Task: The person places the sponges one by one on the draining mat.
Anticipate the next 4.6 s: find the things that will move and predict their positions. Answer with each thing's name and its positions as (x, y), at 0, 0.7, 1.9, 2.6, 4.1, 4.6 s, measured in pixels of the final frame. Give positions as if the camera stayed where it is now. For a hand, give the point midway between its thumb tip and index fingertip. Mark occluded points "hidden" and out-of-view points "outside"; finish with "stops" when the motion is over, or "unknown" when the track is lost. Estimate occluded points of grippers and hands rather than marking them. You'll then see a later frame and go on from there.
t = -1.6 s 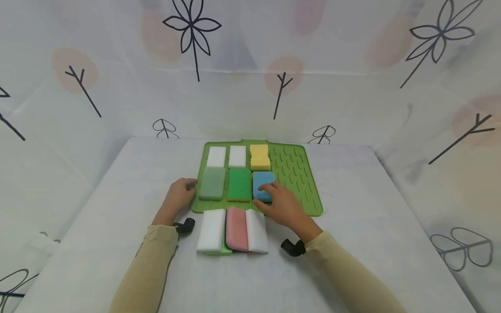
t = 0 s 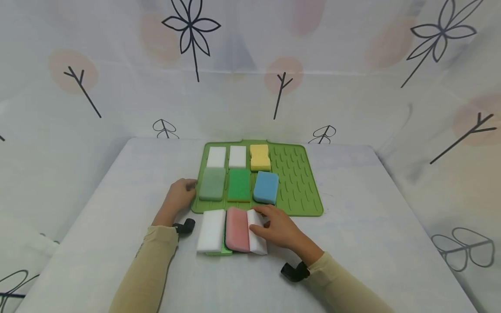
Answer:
white sponge: (258, 231) (261, 226) (273, 189) (279, 167) (282, 158) (281, 158)
right hand: (258, 219) (261, 213) (275, 176) (282, 154) (283, 147) (282, 149)

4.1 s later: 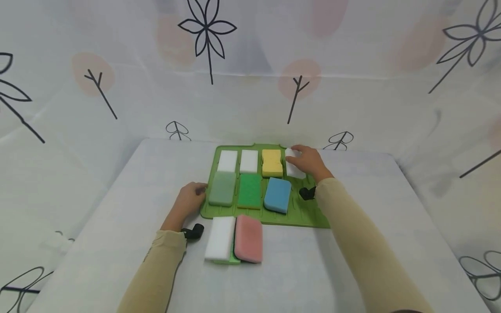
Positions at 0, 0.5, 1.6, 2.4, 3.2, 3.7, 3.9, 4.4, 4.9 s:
right hand: (297, 152) (296, 154) (294, 155) (301, 157) (297, 167) (285, 180) (280, 185) (265, 200) (256, 214)

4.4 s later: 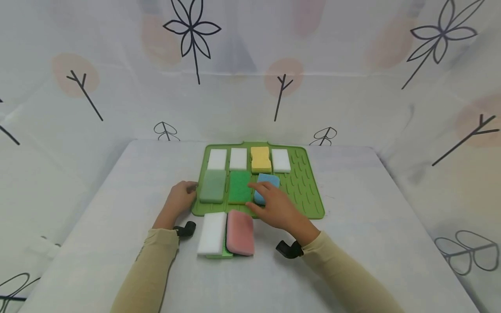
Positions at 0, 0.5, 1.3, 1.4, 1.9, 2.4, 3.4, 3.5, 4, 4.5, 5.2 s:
pink sponge with dark backing: (240, 232) (240, 232) (240, 232) (240, 232) (244, 232) (247, 229) (268, 209) (271, 206) (284, 196) (289, 190) (296, 187)
right hand: (254, 195) (245, 209) (236, 220) (235, 221) (239, 221) (244, 217) (267, 196) (270, 193) (283, 182) (288, 177) (295, 175)

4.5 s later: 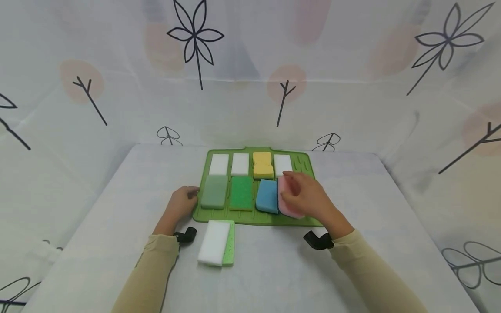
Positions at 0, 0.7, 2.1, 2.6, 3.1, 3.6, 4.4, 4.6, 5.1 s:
right hand: (290, 183) (297, 181) (287, 182) (290, 183) (288, 183) (288, 183) (265, 192) (255, 198) (232, 216)

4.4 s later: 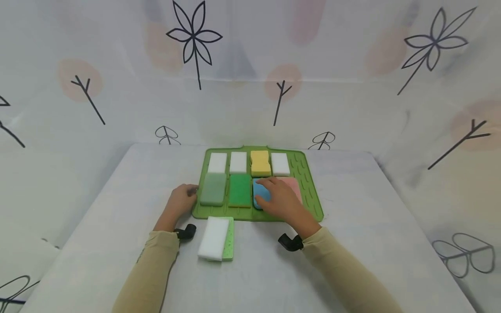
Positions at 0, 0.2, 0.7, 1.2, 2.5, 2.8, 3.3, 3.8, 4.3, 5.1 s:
white sponge: (214, 238) (214, 238) (214, 238) (213, 239) (225, 232) (234, 221) (250, 202) (272, 181) (284, 170) (296, 160)
right hand: (263, 190) (253, 196) (231, 213) (213, 226) (220, 226) (230, 218) (248, 199) (269, 177) (282, 164) (295, 155)

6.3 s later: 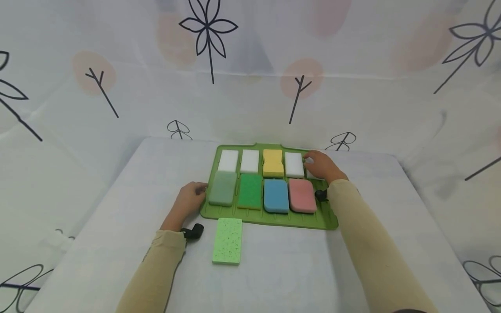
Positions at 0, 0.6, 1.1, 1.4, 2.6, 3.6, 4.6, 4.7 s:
right hand: (311, 161) (311, 162) (301, 170) (292, 175) (239, 221) (218, 250) (229, 255) (232, 251)

